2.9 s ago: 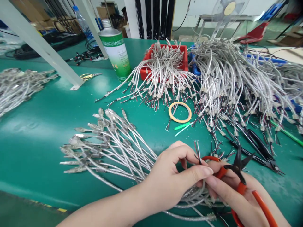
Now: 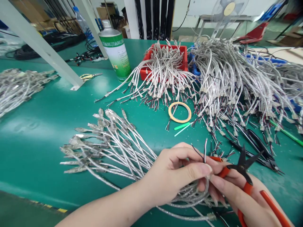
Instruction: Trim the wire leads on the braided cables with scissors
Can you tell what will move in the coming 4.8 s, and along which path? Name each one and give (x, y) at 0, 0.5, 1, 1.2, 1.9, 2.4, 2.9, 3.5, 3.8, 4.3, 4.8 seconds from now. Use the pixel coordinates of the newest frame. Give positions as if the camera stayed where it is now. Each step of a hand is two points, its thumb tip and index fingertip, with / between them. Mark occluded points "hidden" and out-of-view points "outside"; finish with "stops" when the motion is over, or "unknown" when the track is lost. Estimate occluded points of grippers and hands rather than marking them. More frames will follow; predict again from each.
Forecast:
orange-handled scissors: (241, 170) (239, 170) (237, 169) (241, 171) (258, 166) (257, 169) (263, 170) (266, 169) (267, 169) (268, 167) (279, 165)
silver braided cable: (206, 185) (205, 182) (205, 183) (207, 184) (204, 183) (208, 200) (205, 198) (203, 197) (203, 197) (204, 196) (202, 188)
left hand: (225, 169)/(212, 176) (214, 159)/(201, 158) (218, 163)/(200, 161) (223, 167)/(206, 168) (215, 165)/(199, 163) (244, 210)/(209, 187) (236, 199)/(206, 183) (239, 194)/(207, 179) (238, 192)/(207, 180) (237, 190)/(208, 181) (227, 178)/(211, 177)
right hand: (212, 172)/(203, 175) (204, 174)/(204, 184) (202, 174)/(204, 185) (206, 174)/(204, 188) (218, 166)/(214, 179) (218, 173)/(215, 173) (220, 170)/(222, 174) (221, 167)/(219, 171) (220, 166)/(218, 172) (222, 166)/(222, 174) (238, 152)/(248, 185)

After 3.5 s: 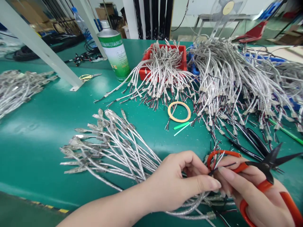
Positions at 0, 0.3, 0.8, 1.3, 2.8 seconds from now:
orange-handled scissors: (264, 168) (266, 168) (267, 165) (277, 163) (222, 141)
silver braided cable: (203, 195) (203, 195) (203, 195) (201, 187) (197, 179)
left hand: (237, 192)/(206, 178) (236, 191)/(206, 178) (236, 188)/(207, 179) (226, 176)/(210, 176) (212, 165)/(198, 166)
right hand: (220, 166)/(218, 170) (219, 165)/(217, 171) (221, 165)/(222, 173) (237, 151)/(247, 183) (215, 135)/(216, 130)

